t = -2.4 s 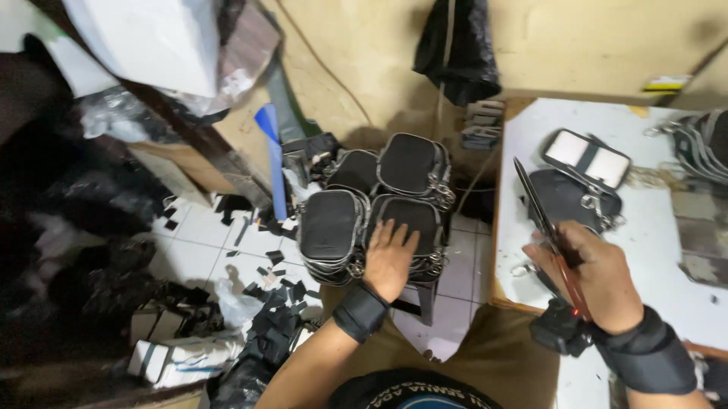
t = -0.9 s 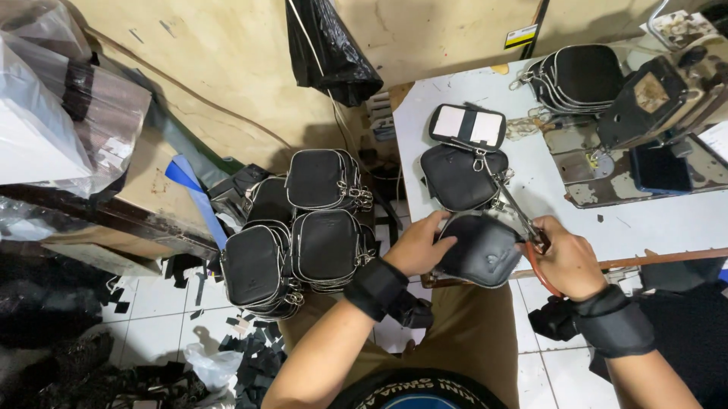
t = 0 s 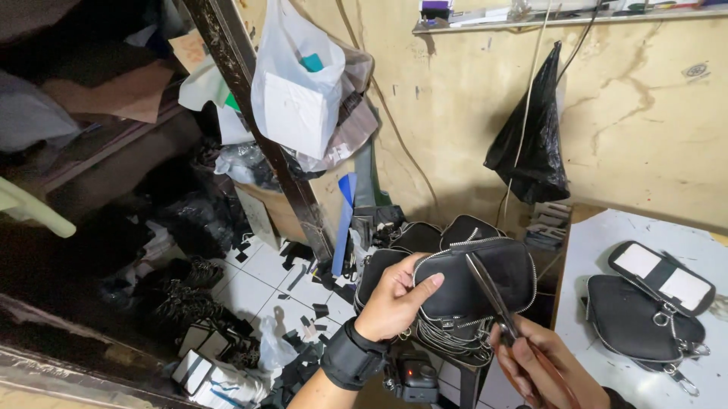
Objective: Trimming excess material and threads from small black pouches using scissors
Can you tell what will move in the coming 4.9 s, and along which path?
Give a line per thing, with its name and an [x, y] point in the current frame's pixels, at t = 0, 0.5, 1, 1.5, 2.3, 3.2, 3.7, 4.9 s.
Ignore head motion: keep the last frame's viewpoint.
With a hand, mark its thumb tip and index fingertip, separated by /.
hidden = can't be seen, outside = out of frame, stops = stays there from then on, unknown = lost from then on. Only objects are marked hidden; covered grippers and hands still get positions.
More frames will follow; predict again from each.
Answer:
red-handled scissors: [508, 324] [506, 326] [570, 290] [533, 318] [492, 343] [659, 317] [584, 332] [570, 348]
black zippered pouch: [475, 279] [468, 280] [481, 289] [436, 238] [446, 247] [453, 296] [453, 315] [453, 315]
black zippered pouch: [639, 319] [639, 319] [639, 319] [639, 319] [639, 319] [639, 319] [629, 312] [510, 284]
left hand: [441, 277]/[447, 266] [436, 279]/[442, 264] [449, 359]/[454, 256] [431, 261]/[434, 246] [432, 268]/[437, 252] [457, 339]/[443, 295] [474, 349]/[471, 314] [485, 284]/[485, 254]
right hand: [509, 329]/[484, 345] [496, 347]/[488, 336] [535, 290]/[546, 285] [529, 325]/[515, 332] [486, 348]/[474, 355] [637, 321]/[660, 323] [604, 341]/[600, 338] [559, 364]/[574, 336]

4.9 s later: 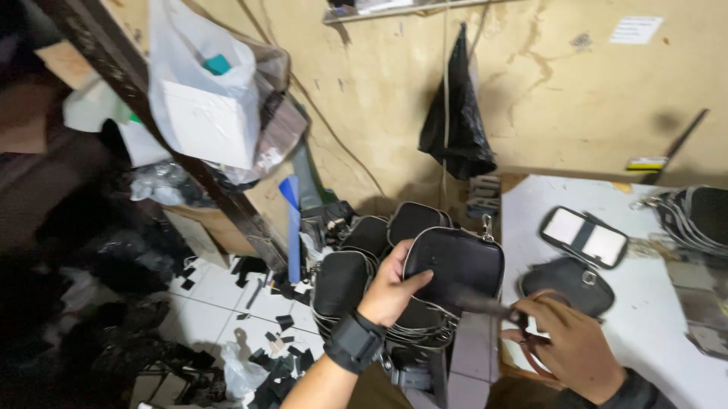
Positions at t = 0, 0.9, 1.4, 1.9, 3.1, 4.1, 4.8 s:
red-handled scissors: [518, 319] [462, 338] [448, 341] [449, 337] [469, 330] stops
black zippered pouch: [455, 270] [394, 253] [389, 246] [391, 246] [416, 292] stops
left hand: [433, 273]/[429, 244] [369, 268]/[349, 232] [364, 267]/[341, 231] [367, 268]/[339, 231] [392, 280]/[397, 275] [392, 283]/[397, 279] [395, 282]/[398, 282]
right hand: [510, 337]/[519, 307] [461, 355]/[444, 352] [453, 353]/[436, 365] [446, 348]/[440, 356] [472, 345]/[451, 343] [448, 337]/[448, 330] [447, 338]/[448, 331]

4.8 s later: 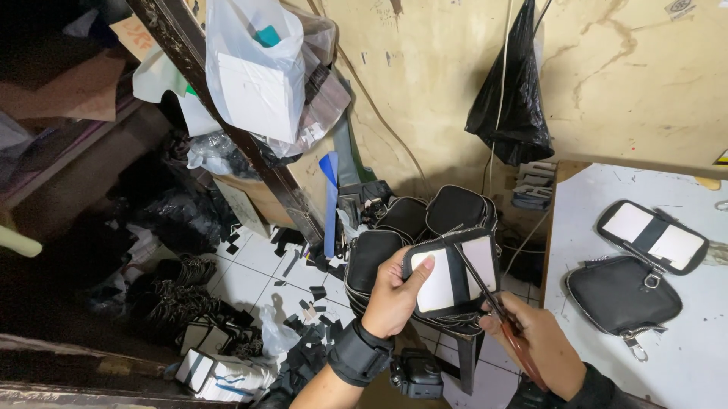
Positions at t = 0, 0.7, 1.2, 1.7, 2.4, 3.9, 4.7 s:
red-handled scissors: [500, 312] [551, 312] [636, 314] [564, 310] [557, 302] [491, 309] [544, 260]
black zippered pouch: [452, 274] [453, 249] [455, 270] [456, 283] stops
black zippered pouch: [622, 294] [622, 294] [622, 294] [616, 289] [564, 280] [455, 269] [457, 262]
left hand: [432, 259]/[435, 260] [447, 263]/[454, 246] [469, 330]/[461, 284] [478, 328]/[475, 304] [527, 301]/[521, 310] [429, 261]/[430, 255] [451, 304]/[468, 297]
right hand: [481, 320]/[482, 314] [535, 325]/[534, 315] [612, 313]/[632, 303] [596, 331]/[580, 319] [578, 319]/[561, 306] [483, 320]/[471, 324] [504, 263]/[522, 256]

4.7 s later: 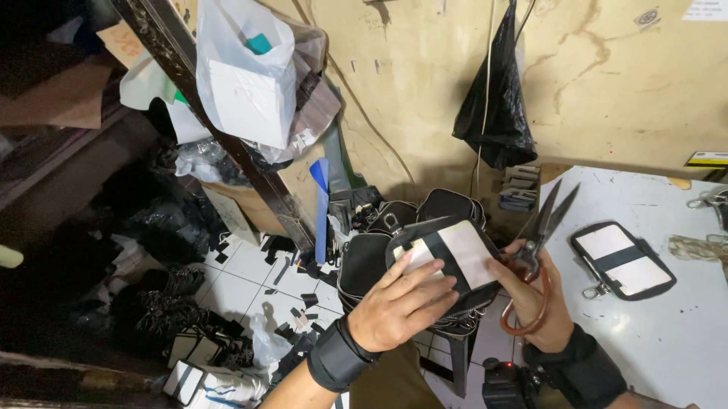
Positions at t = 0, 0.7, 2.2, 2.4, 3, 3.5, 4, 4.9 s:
red-handled scissors: [529, 259] [485, 286] [447, 333] [468, 320] [634, 334] [670, 341] [691, 329] [605, 245]
black zippered pouch: [446, 261] [408, 232] [390, 237] [388, 244] [414, 277] [412, 281] [436, 250] [464, 250]
left hand: [441, 303]/[457, 296] [401, 258]/[395, 232] [391, 258]/[382, 228] [391, 261]/[381, 233] [406, 284]/[402, 256] [400, 292]/[397, 267] [419, 273]/[418, 253] [447, 299]/[450, 273]
right hand: [491, 262]/[508, 255] [496, 286]/[488, 292] [467, 332]/[456, 326] [504, 334]/[501, 318] [642, 333]/[666, 323] [667, 340]/[698, 351] [677, 343]/[707, 352] [596, 271]/[610, 267]

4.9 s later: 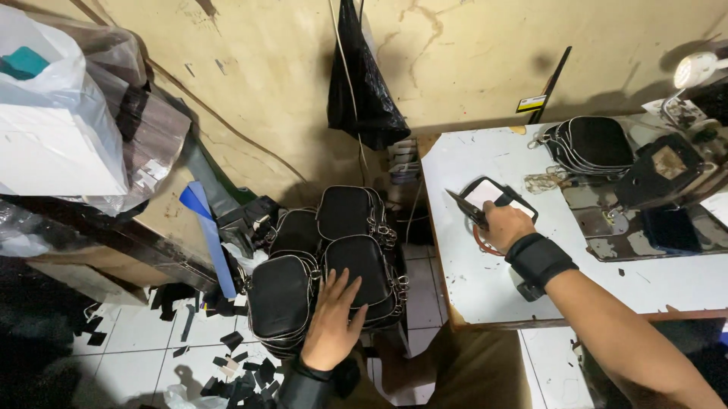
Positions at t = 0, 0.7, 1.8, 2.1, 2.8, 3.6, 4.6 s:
red-handled scissors: [479, 219] [508, 174] [543, 223] [533, 231] [540, 230] stops
black zippered pouch with white lining: [498, 202] [492, 202] [485, 210] [485, 210] [486, 209] [385, 245] [272, 326]
left hand: [364, 307]/[359, 279] [374, 309]/[371, 281] [365, 314]/[360, 286] [367, 316]/[363, 286] [397, 313]/[395, 282] [369, 257]/[366, 238] [255, 337]/[247, 316]
right hand: [482, 227]/[491, 219] [511, 189]/[516, 179] [543, 237]/[557, 233] [532, 249]/[550, 248] [502, 234]/[495, 235] [416, 250]/[416, 203] [268, 321]/[265, 302]

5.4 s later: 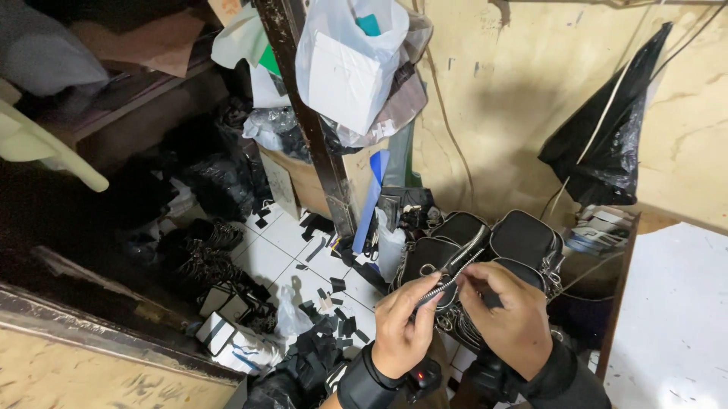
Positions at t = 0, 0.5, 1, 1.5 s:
black zippered pouch with white lining: [453, 270] [461, 275] stops
right hand: [462, 280]/[465, 276] [463, 284]/[466, 284] [467, 291]/[469, 288] [491, 302]/[492, 295]

